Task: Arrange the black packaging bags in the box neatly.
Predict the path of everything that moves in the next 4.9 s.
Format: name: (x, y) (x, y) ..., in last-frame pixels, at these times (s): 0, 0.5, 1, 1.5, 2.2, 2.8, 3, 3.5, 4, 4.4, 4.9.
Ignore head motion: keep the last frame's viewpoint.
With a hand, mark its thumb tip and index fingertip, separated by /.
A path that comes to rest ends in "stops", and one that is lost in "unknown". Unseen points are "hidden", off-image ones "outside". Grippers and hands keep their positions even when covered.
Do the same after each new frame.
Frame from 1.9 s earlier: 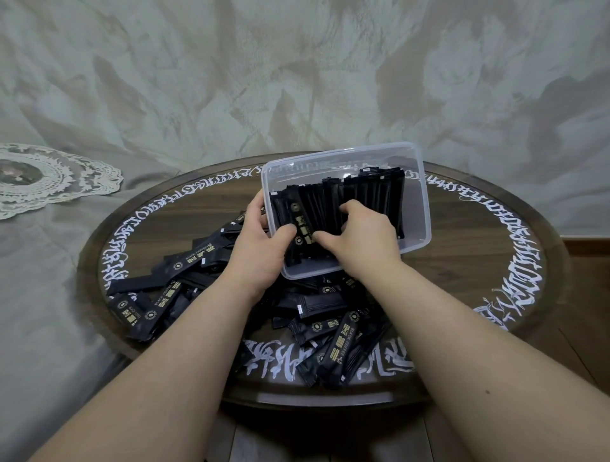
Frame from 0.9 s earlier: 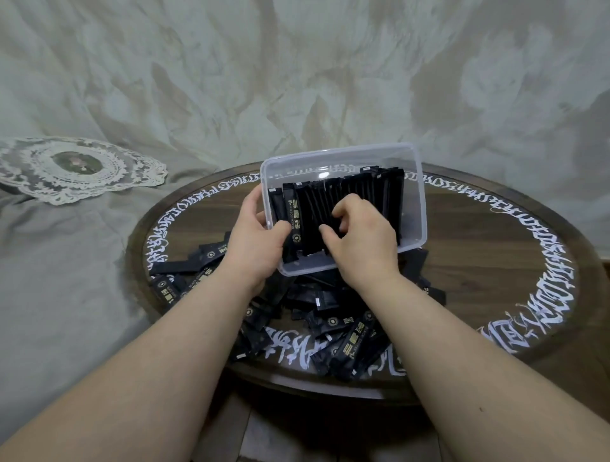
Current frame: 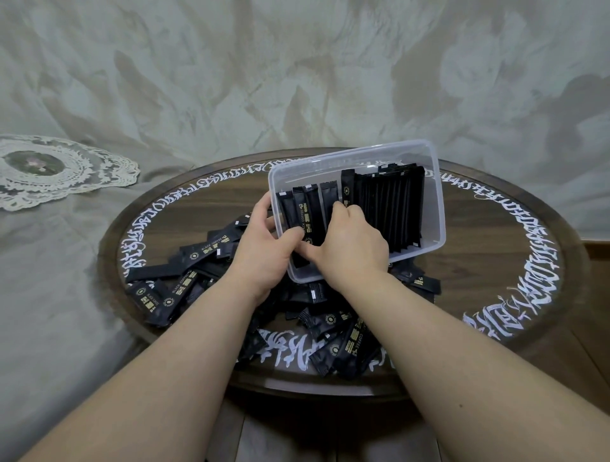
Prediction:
left hand: (298, 234)/(287, 193) (300, 234)/(287, 193) (298, 240)/(288, 194) (304, 236)/(290, 199) (304, 226)/(293, 198) (308, 218)/(290, 187) (305, 218)/(289, 185) stops
right hand: (292, 236)/(334, 212) (297, 240)/(333, 213) (298, 234)/(329, 213) (290, 243)/(303, 231) (288, 246)/(301, 245) (287, 236)/(289, 229) (286, 233)/(290, 232) (293, 238)/(304, 242) (301, 235)/(310, 231) (333, 219)/(333, 215) (330, 228)/(346, 228)

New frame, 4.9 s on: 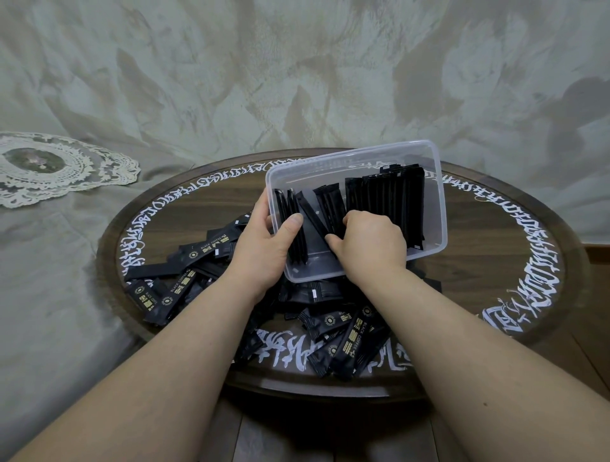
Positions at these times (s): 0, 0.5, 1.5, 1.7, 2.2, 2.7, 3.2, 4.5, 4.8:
right hand: (330, 228)/(346, 229) (303, 239)/(315, 217) (348, 219)/(369, 193) (341, 225)/(366, 206) (332, 235)/(363, 200) (322, 230)/(356, 210) (325, 212)/(336, 208) (327, 228)/(339, 230) (321, 221)/(335, 237)

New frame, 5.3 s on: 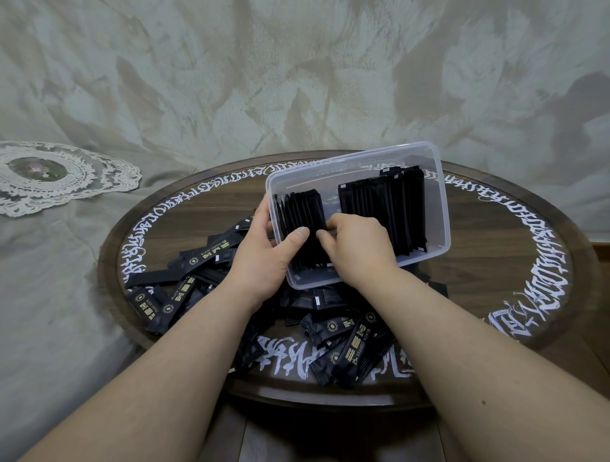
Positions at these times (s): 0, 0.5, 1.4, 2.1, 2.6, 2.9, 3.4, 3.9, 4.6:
left hand: (305, 231)/(287, 190) (305, 232)/(286, 191) (303, 233)/(287, 192) (305, 233)/(285, 192) (307, 233)/(284, 190) (305, 232)/(288, 197) (305, 232)/(294, 205) (305, 231)/(292, 204) (305, 230)/(289, 203)
right hand: (317, 226)/(328, 233) (314, 225)/(323, 232) (290, 247)/(324, 230) (302, 229)/(324, 229) (306, 229)/(329, 235) (314, 231)/(327, 223) (316, 232)/(324, 229) (324, 231)/(328, 228) (356, 225)/(368, 212)

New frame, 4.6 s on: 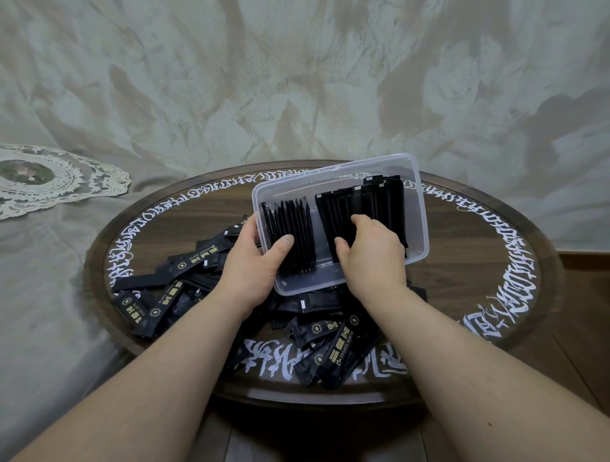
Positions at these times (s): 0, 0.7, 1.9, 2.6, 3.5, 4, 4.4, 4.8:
left hand: (292, 236)/(277, 210) (292, 237)/(279, 211) (293, 239)/(278, 210) (292, 238)/(279, 211) (280, 233)/(273, 209) (277, 230)/(268, 208) (288, 235)/(272, 210) (289, 236)/(272, 210)
right hand: (340, 232)/(352, 220) (320, 238)/(342, 222) (334, 227)/(333, 222) (311, 237)/(328, 214) (364, 225)/(376, 215) (367, 224)/(375, 231) (337, 231)/(351, 239) (332, 235)/(342, 224)

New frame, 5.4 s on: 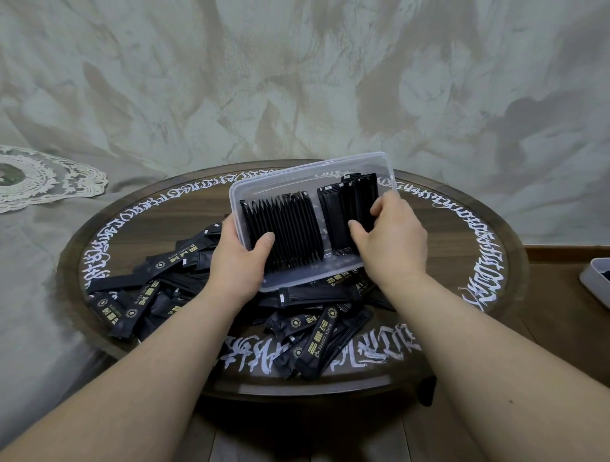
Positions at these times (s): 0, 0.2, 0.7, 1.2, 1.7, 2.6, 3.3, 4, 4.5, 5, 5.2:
right hand: (353, 217)/(372, 211) (352, 223)/(376, 205) (357, 226)/(371, 217) (333, 228)/(344, 213) (320, 223)/(335, 205) (318, 225)/(327, 214) (343, 220)/(353, 214) (330, 221)/(339, 216) (329, 221)/(344, 205) (327, 220)/(339, 214) (330, 220)/(343, 217)

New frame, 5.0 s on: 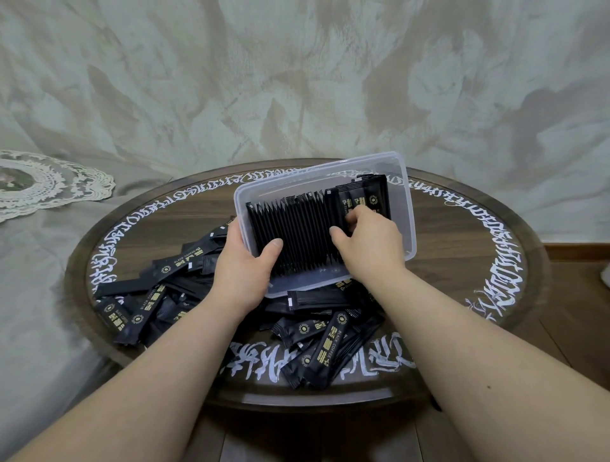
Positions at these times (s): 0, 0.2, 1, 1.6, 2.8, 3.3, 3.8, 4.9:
clear plastic box: (326, 223) (327, 223) (327, 224) (327, 224) (311, 217) (310, 228) (307, 223) (295, 226)
row of black sachets: (320, 227) (321, 227) (321, 227) (322, 226) (307, 222) (304, 232) (303, 230) (294, 229)
left hand: (276, 239)/(258, 211) (276, 240)/(258, 211) (277, 238)/(256, 209) (276, 239)/(256, 208) (256, 231)/(247, 209) (259, 222)/(221, 184) (312, 243)/(310, 210) (314, 249)/(315, 210)
right hand: (335, 222)/(347, 215) (338, 221)/(351, 218) (338, 223)/(348, 215) (338, 220)/(348, 218) (319, 228)/(332, 213) (321, 251)/(328, 214) (329, 249)/(325, 214) (355, 226)/(346, 212)

